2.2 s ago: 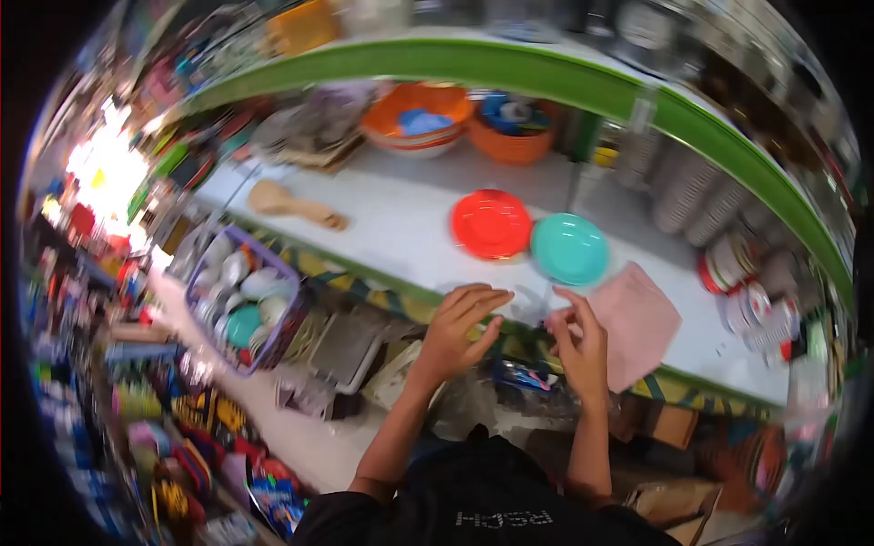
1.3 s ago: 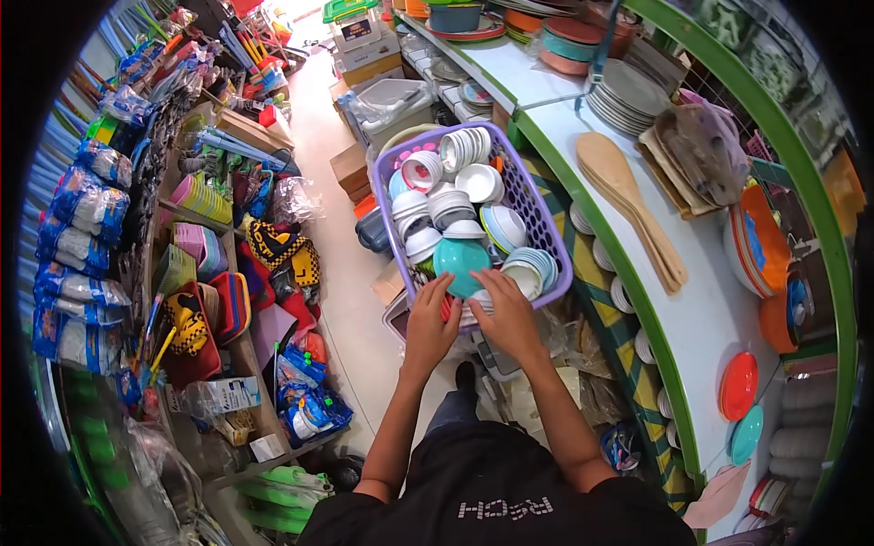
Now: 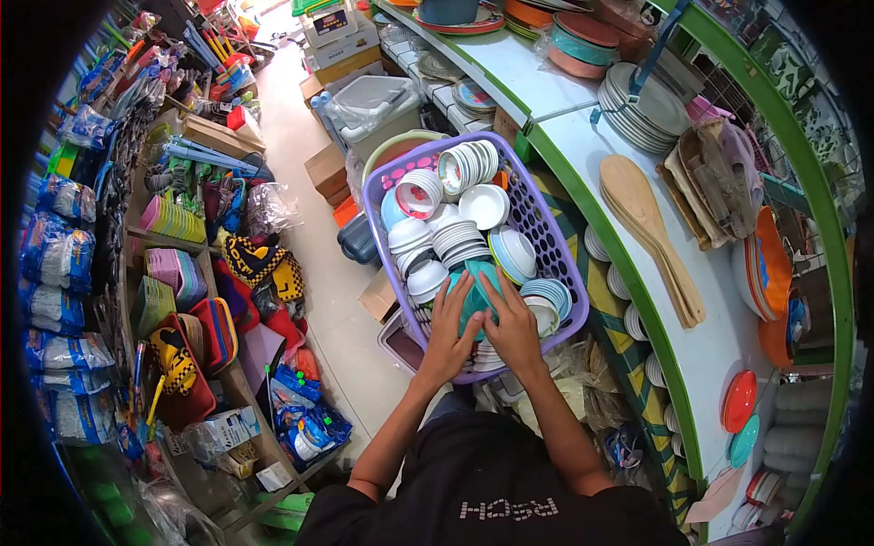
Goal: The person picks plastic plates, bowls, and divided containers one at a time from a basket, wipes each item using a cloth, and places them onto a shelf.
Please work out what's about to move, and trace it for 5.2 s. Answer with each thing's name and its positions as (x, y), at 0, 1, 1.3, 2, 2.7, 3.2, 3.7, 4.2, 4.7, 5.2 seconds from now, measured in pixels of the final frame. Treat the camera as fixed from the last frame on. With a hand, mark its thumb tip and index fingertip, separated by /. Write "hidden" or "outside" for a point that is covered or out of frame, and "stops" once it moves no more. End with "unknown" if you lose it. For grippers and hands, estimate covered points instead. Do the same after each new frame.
teal plastic plate: (475, 296) (620, 407) (659, 463) (674, 507) (686, 510) (683, 515) (667, 525) (670, 521) (697, 520) (692, 506)
pink cloth: (716, 495) (716, 495) (716, 495) (716, 495) (727, 503) (708, 509) (710, 500) (697, 498) (703, 508) (680, 518)
left hand: (482, 317)/(470, 277) (595, 363)/(624, 375) (656, 420)/(668, 438) (686, 477)/(690, 487) (698, 482)/(701, 492) (699, 490)/(704, 494) (683, 499)/(688, 500) (690, 492)/(696, 495) (716, 496)/(715, 505) (698, 491)/(704, 486)
right hand: (485, 313)/(483, 273) (652, 411)/(656, 393) (679, 474)/(686, 461) (739, 501)/(745, 499) (734, 518)/(733, 510) (691, 528)/(711, 517) (689, 529)/(709, 516) (673, 526)/(689, 508) (680, 537)/(695, 522) (675, 539)/(683, 526)

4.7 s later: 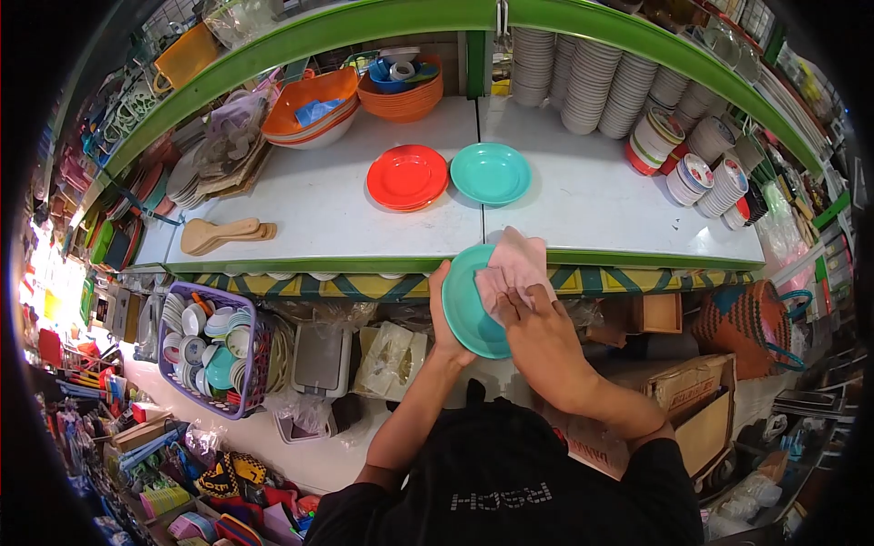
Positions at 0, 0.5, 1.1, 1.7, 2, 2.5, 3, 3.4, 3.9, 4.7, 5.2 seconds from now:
teal plastic plate: (486, 300) (464, 297) (415, 310) (315, 335) (277, 364) (287, 379) (266, 383) (244, 366) (225, 348) (227, 325) (222, 329)
pink cloth: (515, 273) (479, 321) (457, 273) (331, 324) (299, 345) (267, 327) (259, 350) (247, 342) (230, 336) (241, 327) (281, 328)
left hand: (440, 261)/(495, 257) (411, 288)/(456, 267) (377, 312)/(414, 272) (299, 363)/(320, 338) (248, 371)/(270, 339) (254, 383)/(274, 356) (236, 372)/(253, 346) (220, 366)/(229, 343) (208, 356)/(218, 326) (206, 334)/(217, 308) (205, 345)/(209, 323)
right hand: (521, 333)/(508, 299) (479, 351)/(464, 329) (423, 308)/(404, 271) (347, 391)/(297, 384) (335, 391)/(295, 399) (267, 320)/(234, 302) (266, 376)/(244, 374) (260, 371)/(237, 360) (225, 390)/(209, 377) (231, 361)/(219, 341) (268, 288)/(274, 276)

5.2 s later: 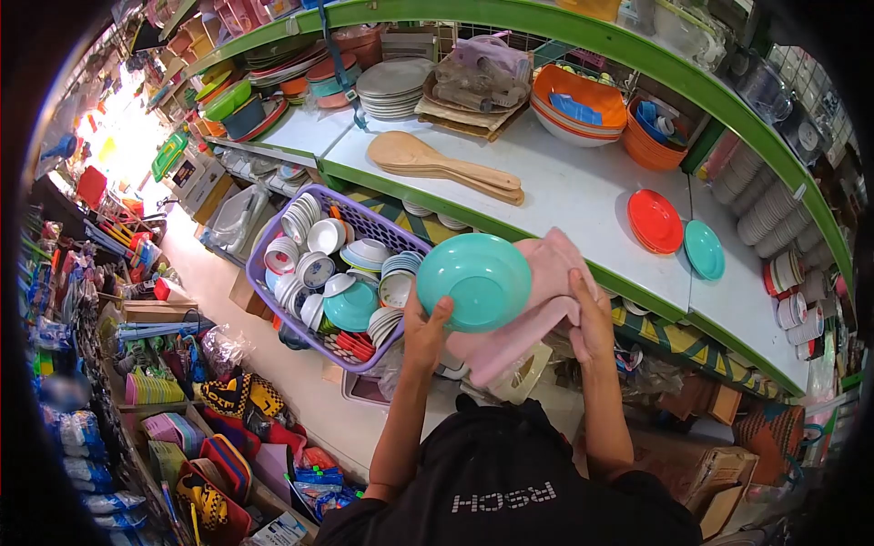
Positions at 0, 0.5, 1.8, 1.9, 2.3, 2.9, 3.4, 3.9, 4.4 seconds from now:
teal plastic plate: (474, 283) (486, 307) (452, 270) (443, 278) (465, 313) (476, 338) (494, 331) (505, 324) (547, 321)
pink cloth: (533, 307) (497, 264) (505, 325) (524, 317) (474, 268) (479, 313) (516, 313) (543, 282) (581, 316)
left hand: (446, 292)/(440, 265) (474, 297)/(471, 270) (430, 282)/(443, 266) (422, 291)/(437, 274) (430, 303)/(475, 288) (428, 296)/(474, 289) (474, 302)/(500, 299) (475, 311)/(501, 306) (529, 316)/(547, 315)
right hand: (576, 269)/(562, 256) (526, 293)/(495, 262) (533, 315)/(525, 299) (568, 294)/(560, 276) (480, 312)/(465, 280) (506, 361)/(471, 345) (561, 360)/(542, 341) (541, 336)/(528, 304) (604, 369)/(595, 343)

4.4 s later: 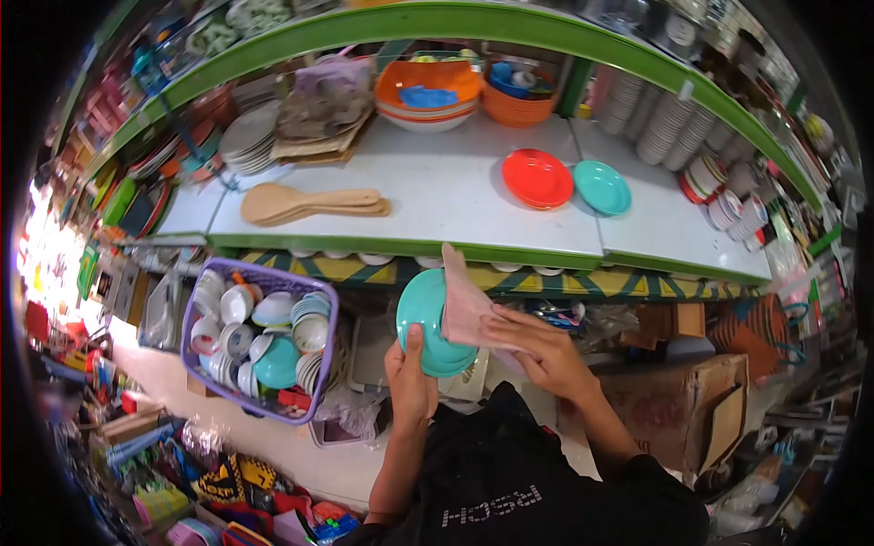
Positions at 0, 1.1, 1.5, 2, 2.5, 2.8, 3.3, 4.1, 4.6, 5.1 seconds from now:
teal plastic plate: (438, 322) (630, 226) (626, 200) (605, 188) stops
pink cloth: (468, 307) (657, 237) stops
left hand: (412, 327)/(432, 318) (642, 263)/(656, 242) (633, 235)/(650, 219) (621, 223)/(620, 205) (523, 285)/(516, 261) (344, 375)/(325, 362) (279, 374)/(253, 373) (279, 377)/(248, 371) (270, 370)/(246, 367) (285, 372)/(251, 371)
right hand: (513, 352)/(487, 331) (659, 205)/(652, 198) (667, 203)/(663, 189) (636, 190)/(634, 180) (557, 226)/(545, 216) (359, 342)/(341, 335) (285, 371)/(268, 347) (280, 380)/(260, 348) (274, 371)/(257, 343) (266, 362)/(251, 335)

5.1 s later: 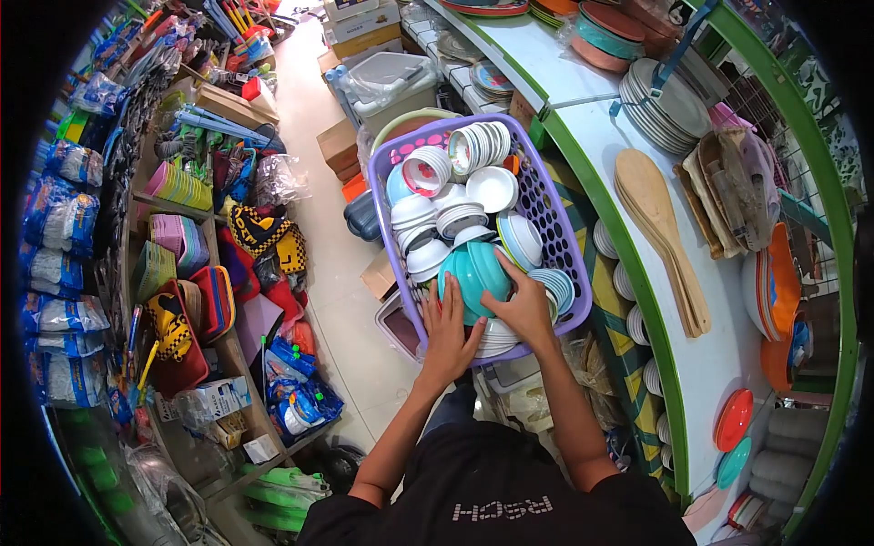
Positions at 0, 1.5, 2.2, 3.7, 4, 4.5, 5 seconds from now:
teal plastic plate: (481, 278) (646, 491) (669, 532) (691, 523) (697, 514) (685, 514) (681, 528)
pink cloth: (706, 509) (706, 509) (706, 509) (701, 528) (687, 536) outside (687, 539)
left hand: (484, 320)/(454, 278) (675, 483)/(680, 476) (689, 525)/(696, 516) (709, 522)/(711, 516) (707, 516)/(711, 509) (688, 522)/(697, 507) (692, 534)/(702, 521)
right hand: (484, 296)/(496, 252) (660, 511)/(664, 495) (710, 524)/(712, 525) (682, 539)/(703, 527) outside/(686, 541) outside outside/(695, 539)

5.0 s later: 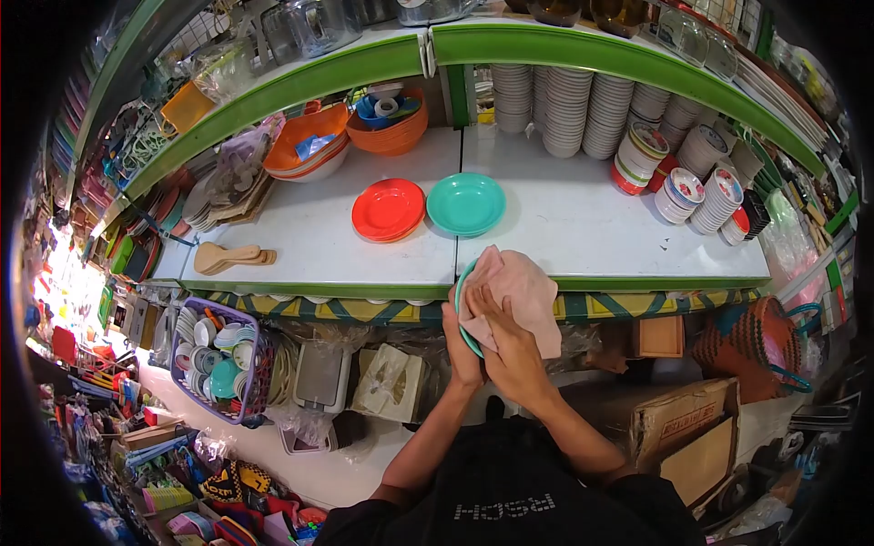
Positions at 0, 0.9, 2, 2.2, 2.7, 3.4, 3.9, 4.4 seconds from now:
teal plastic plate: (472, 308) (454, 320) (475, 302) (463, 303) (446, 339) (451, 317) (452, 305) (408, 287)
pink cloth: (511, 298) (550, 313) (493, 330) (494, 335) (533, 316) (474, 282) (493, 282) (455, 359)
left hand: (443, 302)/(475, 271) (420, 305)/(445, 291) (436, 293)/(459, 272) (429, 286)/(438, 260) (420, 341)/(428, 318) (434, 326)/(449, 309) (424, 331)/(438, 302) (388, 307)/(404, 287)
right hand: (486, 344)/(471, 294) (575, 323)/(560, 287) (504, 375)/(478, 340) (505, 359)/(489, 330) (556, 296)/(548, 284) (489, 312)/(463, 278) (503, 330)/(487, 281) (455, 365)/(441, 336)

